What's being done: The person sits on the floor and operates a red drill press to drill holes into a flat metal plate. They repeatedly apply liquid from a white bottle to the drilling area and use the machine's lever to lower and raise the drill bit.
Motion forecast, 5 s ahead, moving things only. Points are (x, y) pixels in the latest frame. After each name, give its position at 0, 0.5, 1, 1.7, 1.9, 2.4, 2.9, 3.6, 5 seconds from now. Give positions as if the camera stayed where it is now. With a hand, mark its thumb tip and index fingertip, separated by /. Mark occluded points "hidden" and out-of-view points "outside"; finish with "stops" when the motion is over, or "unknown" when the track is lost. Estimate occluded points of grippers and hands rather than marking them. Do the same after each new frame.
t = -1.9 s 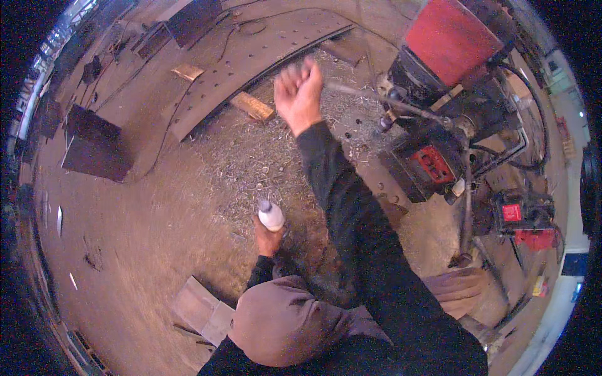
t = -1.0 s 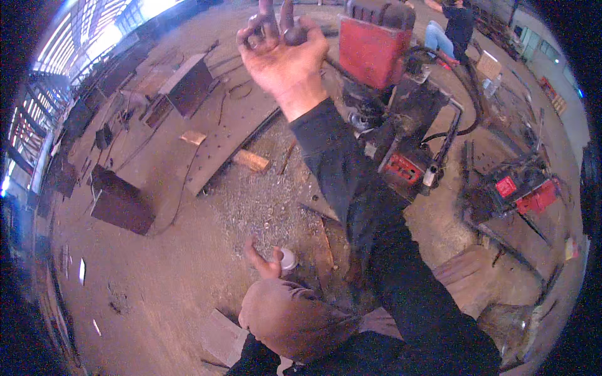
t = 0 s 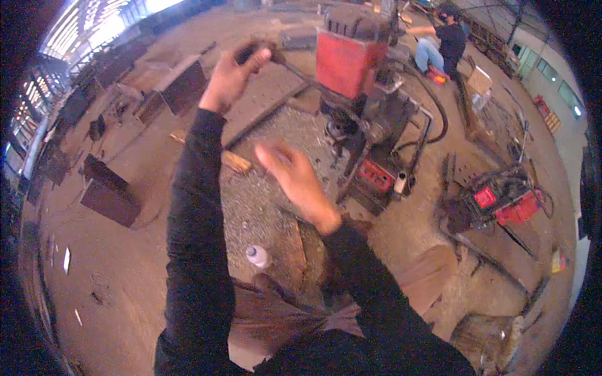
drill press feed lever with black knobs: (373, 131) (372, 130) (382, 141) (319, 118) (343, 124) (355, 119) (387, 126) (406, 149) (384, 140)
thin brown stick: (269, 153) (269, 153) (269, 153) (269, 153) (269, 153) (269, 153) (269, 153) (247, 141) (256, 157)
left hand: (270, 52)/(266, 49) (267, 45)/(270, 45) (297, 30)/(286, 27) (403, 245)/(402, 238) (412, 251)/(411, 243) (243, 198)/(232, 194) (244, 201)/(241, 197) (256, 174)/(252, 171) (249, 173)/(246, 173)
right hand: (266, 159)/(265, 149) (332, 195)/(349, 194) (341, 196)/(352, 198) (311, 197)/(323, 198) (316, 188)/(323, 191) (317, 189)/(324, 192) (337, 187)/(338, 194) (346, 199)/(347, 203) (339, 204)/(343, 204)

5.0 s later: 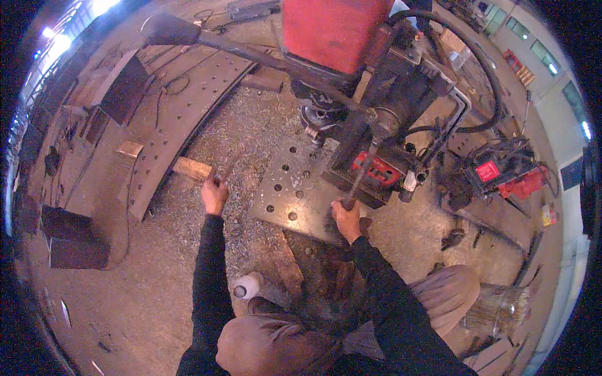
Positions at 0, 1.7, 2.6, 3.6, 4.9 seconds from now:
drill press feed lever with black knobs: (382, 122) (369, 97) (362, 106) (365, 124) (368, 125)
thin brown stick: (229, 167) (212, 209) (238, 211) (251, 185) (251, 185)
left hand: (221, 180)/(218, 179) (211, 246)/(202, 234) (219, 227)/(213, 217) (299, 172)/(290, 164) (304, 170)/(296, 166)
right hand: (335, 202)/(339, 201) (330, 194)/(332, 202) (305, 183)/(307, 193) (305, 191)/(307, 198) (305, 193)/(307, 200)

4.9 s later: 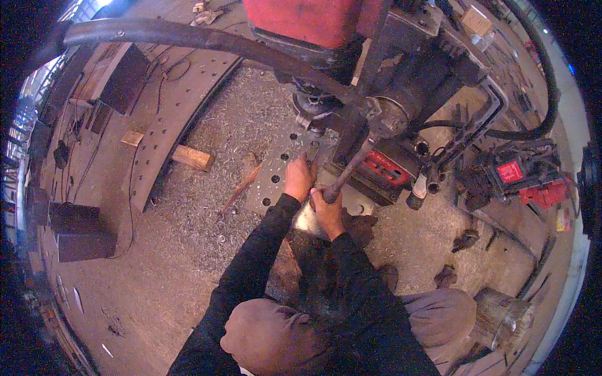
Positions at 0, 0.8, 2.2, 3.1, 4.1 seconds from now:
drill press feed lever with black knobs: (385, 117) (385, 115) (383, 110) (374, 103) (393, 190)
left hand: (314, 163)/(306, 158) (311, 165)/(303, 161) (247, 177)/(237, 173) (230, 152)/(239, 157) unknown
right hand: (313, 189)/(315, 196) (311, 191)/(317, 189) (318, 188)/(321, 195) (475, 229)/(487, 225) (550, 174)/(548, 137)

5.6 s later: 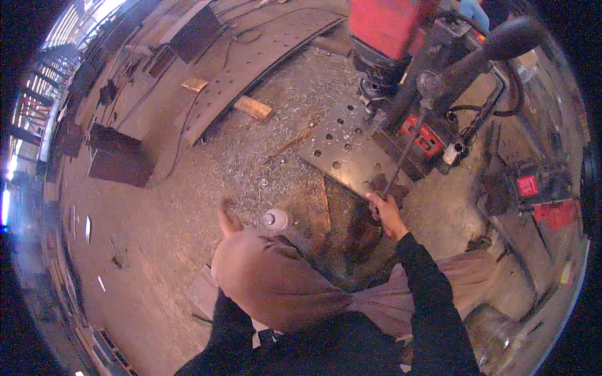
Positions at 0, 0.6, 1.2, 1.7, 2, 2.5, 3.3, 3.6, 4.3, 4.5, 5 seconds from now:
white plastic bottle: (276, 220) (261, 198) (313, 194) (341, 169) (347, 168) (348, 171) stops
drill press feed lever with black knobs: (429, 89) (418, 75) (395, 71) (399, 78) (422, 90) (418, 84) (419, 83) (419, 84) (424, 85) (425, 87) (434, 87)
left hand: (226, 196)/(213, 186) (277, 211)/(263, 199) (310, 183)/(300, 182) (350, 169)/(344, 171) (355, 158)/(357, 166) (356, 156)/(360, 166) (356, 158)/(360, 168) (356, 157)/(359, 168) (358, 157)/(361, 168) stops
right hand: (367, 194)/(372, 198) (364, 191)/(367, 198) (359, 186)/(359, 194) (364, 193)/(364, 195) (368, 197)/(370, 203) (366, 194)/(367, 197) (367, 195)/(368, 200) (368, 196)/(370, 201) (370, 196)/(371, 200) (370, 196)/(372, 200) (373, 199)/(377, 201)

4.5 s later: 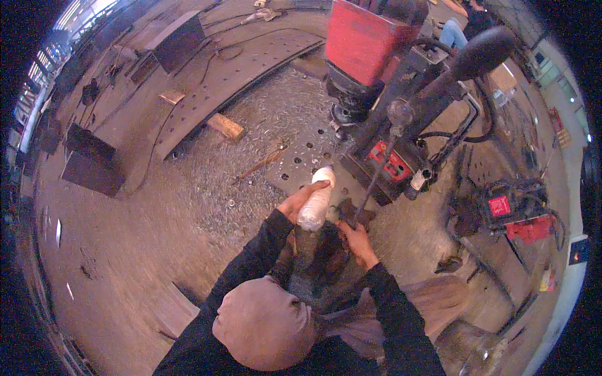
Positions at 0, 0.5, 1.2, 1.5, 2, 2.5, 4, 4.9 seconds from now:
left hand: (329, 182)/(331, 194) (330, 182)/(334, 193) (329, 181)/(332, 195) (331, 181)/(333, 194) (329, 181)/(332, 194) (329, 181)/(331, 194) (328, 179)/(331, 193) (327, 201)/(326, 200)

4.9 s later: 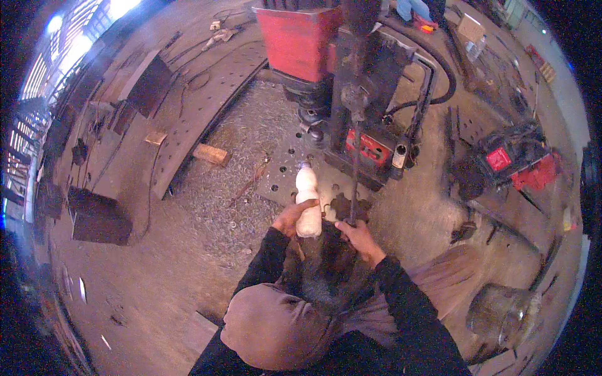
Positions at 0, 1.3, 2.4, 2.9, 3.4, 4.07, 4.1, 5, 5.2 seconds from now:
white plastic bottle: (308, 200) (298, 195) (304, 190) (309, 189) stops
drill press feed lever with black knobs: (355, 97) (347, 95) (363, 95) (368, 93) stops
left hand: (315, 203)/(317, 203) (308, 195)/(291, 196) (315, 188)/(298, 194) stops
right hand: (336, 222)/(340, 230) (335, 224)/(335, 227) (343, 225)/(347, 228) (345, 225)/(351, 230) (346, 223)/(352, 228) (346, 223)/(353, 227) (346, 223)/(353, 228) (351, 225)/(356, 232) (350, 226)/(355, 232)

